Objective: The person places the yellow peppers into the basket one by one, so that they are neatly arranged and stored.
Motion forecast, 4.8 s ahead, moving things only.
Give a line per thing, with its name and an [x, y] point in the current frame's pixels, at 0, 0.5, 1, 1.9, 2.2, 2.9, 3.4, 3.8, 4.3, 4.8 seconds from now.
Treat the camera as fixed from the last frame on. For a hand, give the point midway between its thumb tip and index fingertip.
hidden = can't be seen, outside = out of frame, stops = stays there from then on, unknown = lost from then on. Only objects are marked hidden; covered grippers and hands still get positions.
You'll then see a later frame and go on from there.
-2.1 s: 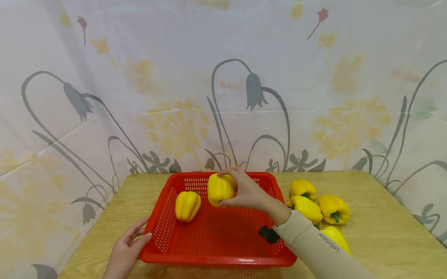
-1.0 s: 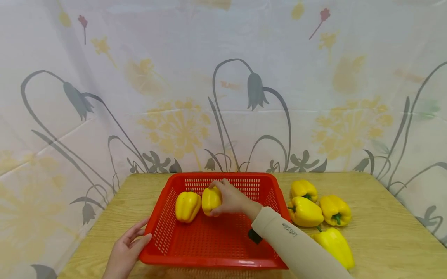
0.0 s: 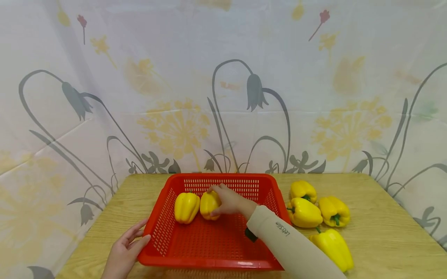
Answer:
right hand: [211, 203] [214, 200] [212, 193] [219, 188] [227, 189] [253, 198] [269, 206] [280, 210] [295, 218] [311, 224]

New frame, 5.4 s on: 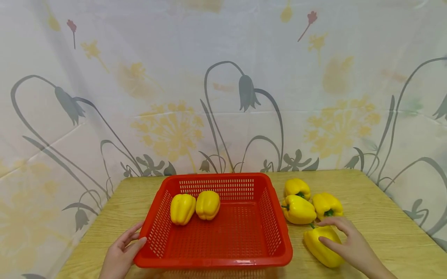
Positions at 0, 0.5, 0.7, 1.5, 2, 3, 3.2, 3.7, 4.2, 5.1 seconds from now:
yellow bell pepper: [323, 246] [325, 247] [324, 247] [324, 237] [322, 224] [305, 206] [300, 204] [284, 200] [268, 197] [241, 192]
right hand: [319, 230] [321, 234] [320, 242] [321, 234] [320, 221] [304, 205] [298, 203] [283, 200] [266, 196] [239, 191]

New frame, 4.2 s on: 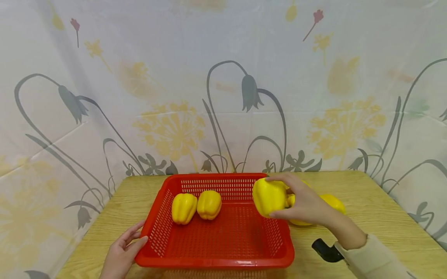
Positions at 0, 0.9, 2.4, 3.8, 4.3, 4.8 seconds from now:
yellow bell pepper: [270, 198] [243, 192] [231, 196] [231, 206] stops
right hand: [268, 196] [241, 192] [228, 195] [231, 200] [232, 191] [234, 182]

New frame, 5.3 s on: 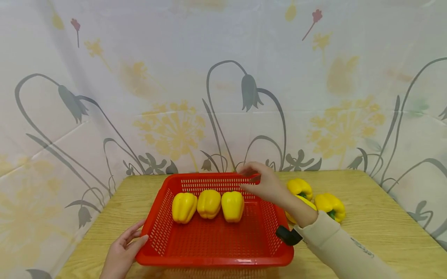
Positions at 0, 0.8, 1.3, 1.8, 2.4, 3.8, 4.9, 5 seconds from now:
yellow bell pepper: [303, 208] [303, 208] [303, 208] [303, 208] [303, 208] [297, 218] [297, 203] [296, 201]
right hand: [242, 179] [265, 183] [278, 187] [288, 195] [297, 199] [295, 218] [296, 205] [296, 203]

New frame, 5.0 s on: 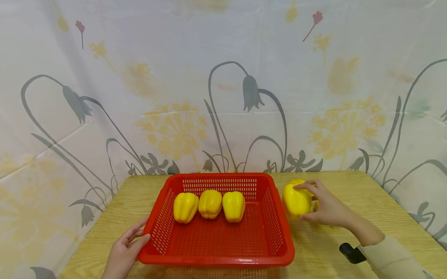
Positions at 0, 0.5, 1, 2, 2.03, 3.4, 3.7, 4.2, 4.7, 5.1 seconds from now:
yellow bell pepper: [297, 200] [294, 193] [287, 187] [251, 183] [250, 184] [201, 200] [191, 207] [186, 226] [187, 236] [182, 237]
right hand: [297, 203] [294, 195] [288, 189] [253, 187] [251, 187] [202, 201] [192, 208] [187, 226] [192, 234] [189, 232]

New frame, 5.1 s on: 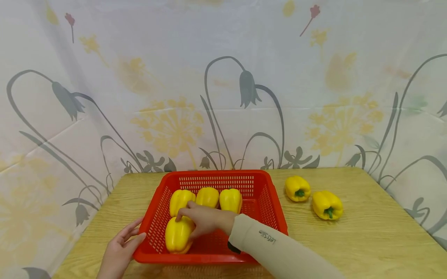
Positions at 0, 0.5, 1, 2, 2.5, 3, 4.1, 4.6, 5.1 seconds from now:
right hand: [186, 230] [181, 228] [178, 216] [199, 214] [219, 217] [241, 217] [292, 217] [308, 212] [321, 202]

